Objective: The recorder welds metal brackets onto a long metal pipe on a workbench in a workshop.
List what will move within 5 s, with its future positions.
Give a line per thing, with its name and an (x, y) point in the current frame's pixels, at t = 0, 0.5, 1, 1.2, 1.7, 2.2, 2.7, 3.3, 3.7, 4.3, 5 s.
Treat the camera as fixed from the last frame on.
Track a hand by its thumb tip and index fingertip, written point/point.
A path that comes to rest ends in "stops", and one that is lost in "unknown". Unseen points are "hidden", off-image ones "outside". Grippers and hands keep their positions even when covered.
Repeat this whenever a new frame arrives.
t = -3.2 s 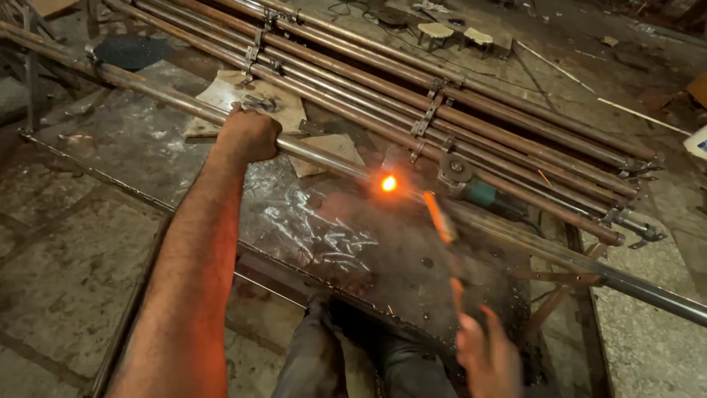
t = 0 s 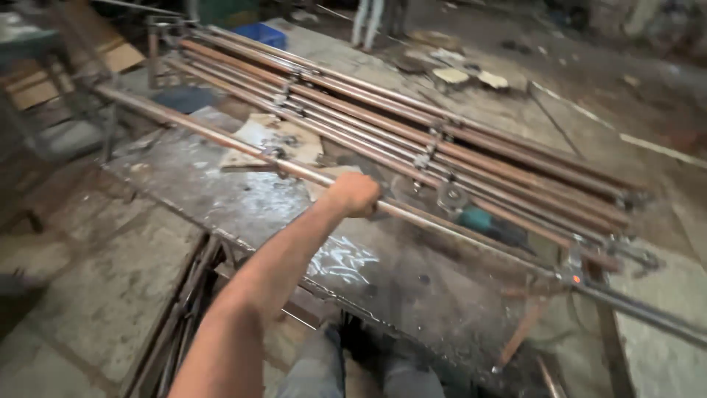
long metal pipe with brackets: (407, 213) (431, 214) (472, 245) (484, 249) (494, 260) (504, 261) (503, 263) (499, 263) (499, 261) (499, 262) (494, 278)
black welding torch: hidden hidden outside outside outside outside (640, 372) (628, 360) stops
left hand: (367, 208)/(366, 203) (399, 208)/(397, 204) (453, 239)/(447, 238) (459, 247)/(452, 240) (469, 263)/(457, 247) (462, 261)/(450, 250) (463, 266)/(449, 251) (462, 269)/(448, 253) (460, 263)/(450, 251) (462, 261)/(450, 252) (432, 279)/(428, 265)

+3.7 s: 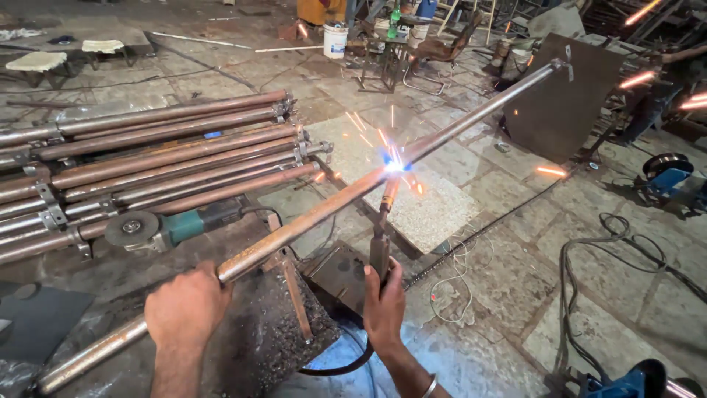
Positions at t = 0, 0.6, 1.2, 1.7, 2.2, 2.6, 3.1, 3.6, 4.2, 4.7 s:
long metal pipe with brackets: (260, 250) (260, 252) (269, 245) (255, 242) (242, 239) (263, 232) stops
black welding torch: (379, 250) (381, 251) (383, 253) (386, 253) (379, 259) (352, 298) (396, 256) (389, 229) (388, 227) (396, 226)
left hand: (227, 285)/(208, 282) (228, 282)/(208, 282) (218, 297)/(203, 287) unknown
right hand: (369, 267)/(384, 259) (369, 267)/(385, 259) (376, 268)/(386, 260) (384, 265)/(380, 261) (394, 268)/(371, 279) (370, 306)/(344, 307) (403, 274)/(388, 277) (386, 249)/(383, 245) (386, 244)/(382, 253) (396, 244)/(390, 246)

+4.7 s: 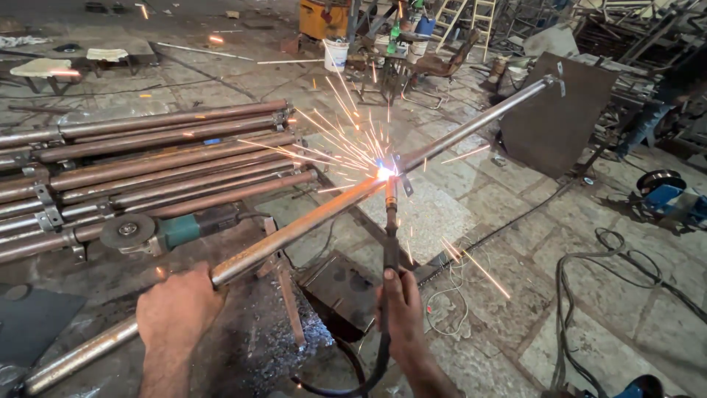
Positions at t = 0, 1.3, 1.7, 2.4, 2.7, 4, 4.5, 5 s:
long metal pipe with brackets: (252, 256) (251, 261) (247, 259) (237, 268) stops
black welding torch: (391, 252) (391, 272) (394, 282) (391, 266) (391, 265) (388, 269) stops
left hand: (214, 289)/(201, 283) (222, 294)/(201, 284) (209, 297)/(192, 294) (193, 303)/(178, 301) (206, 305)/(177, 302) (203, 303)/(181, 299) (201, 302)/(186, 298) (196, 307)/(188, 299)
right hand: (390, 272)/(385, 273) (392, 293)/(383, 291) (400, 306)/(388, 312) (395, 283)/(385, 295) (395, 283)/(385, 294) (389, 288)/(380, 287) stops

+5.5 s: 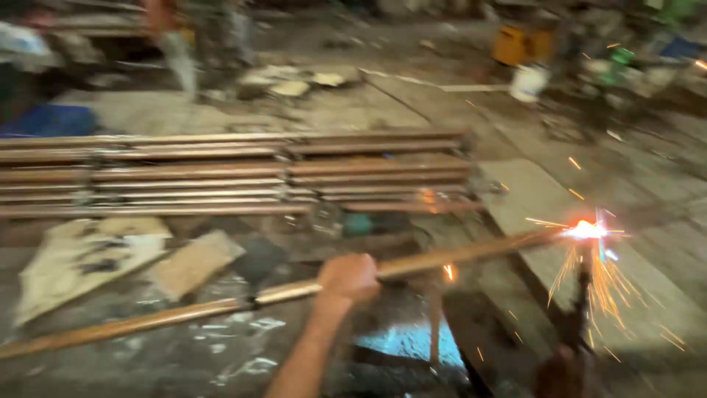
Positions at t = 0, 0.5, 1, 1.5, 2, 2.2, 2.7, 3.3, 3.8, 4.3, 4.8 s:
long metal pipe with brackets: (407, 265) (393, 270) (394, 275) (391, 278) stops
black welding torch: (578, 326) (562, 339) (557, 348) (555, 342) (557, 343) stops
left hand: (370, 282)/(365, 280) (362, 281)/(355, 281) (361, 293)/(348, 285) (358, 297)/(346, 290) (358, 302)/(344, 292) (356, 304)/(347, 293) (359, 302)/(348, 295) (360, 301)/(345, 298) (360, 303)/(348, 294) stops
right hand: (505, 351)/(503, 352) (559, 361)/(544, 376) (555, 372)/(537, 376) (551, 364)/(538, 357) (555, 366)/(541, 359) (555, 369)/(545, 358) (555, 368)/(539, 365) stops

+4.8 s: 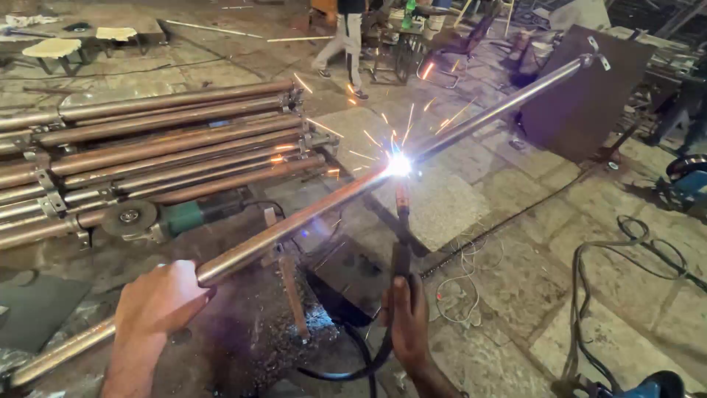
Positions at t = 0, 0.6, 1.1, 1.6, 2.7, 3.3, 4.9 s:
long metal pipe with brackets: (245, 252) (247, 252) (247, 252) (247, 251) (244, 255) (243, 253) (262, 216)
left hand: (209, 292)/(196, 282) (212, 291)/(197, 284) (211, 292)/(196, 284) (211, 294)/(197, 285) (211, 293)/(195, 292) (211, 295)/(198, 288) (178, 390)/(145, 361)

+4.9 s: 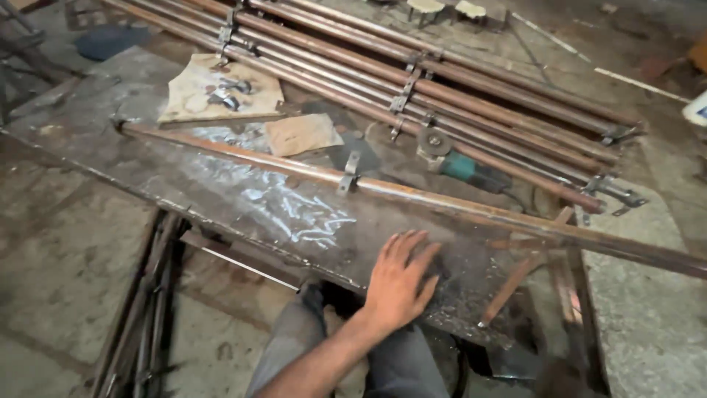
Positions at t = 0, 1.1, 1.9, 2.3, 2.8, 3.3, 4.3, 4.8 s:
long metal pipe with brackets: (563, 232) (563, 232) (563, 232) (563, 232) (563, 232) (563, 232) (563, 232) (517, 217)
black welding torch: hidden (389, 244) (391, 240) (390, 241) (391, 240) (392, 234) (402, 211) (390, 222)
left hand: (434, 279)/(440, 244) (409, 310)/(385, 264) (386, 299)/(382, 284) (409, 325)/(390, 278) (418, 341)/(396, 278) (408, 360)/(406, 296) (409, 329)/(411, 265) (263, 169)/(261, 134)

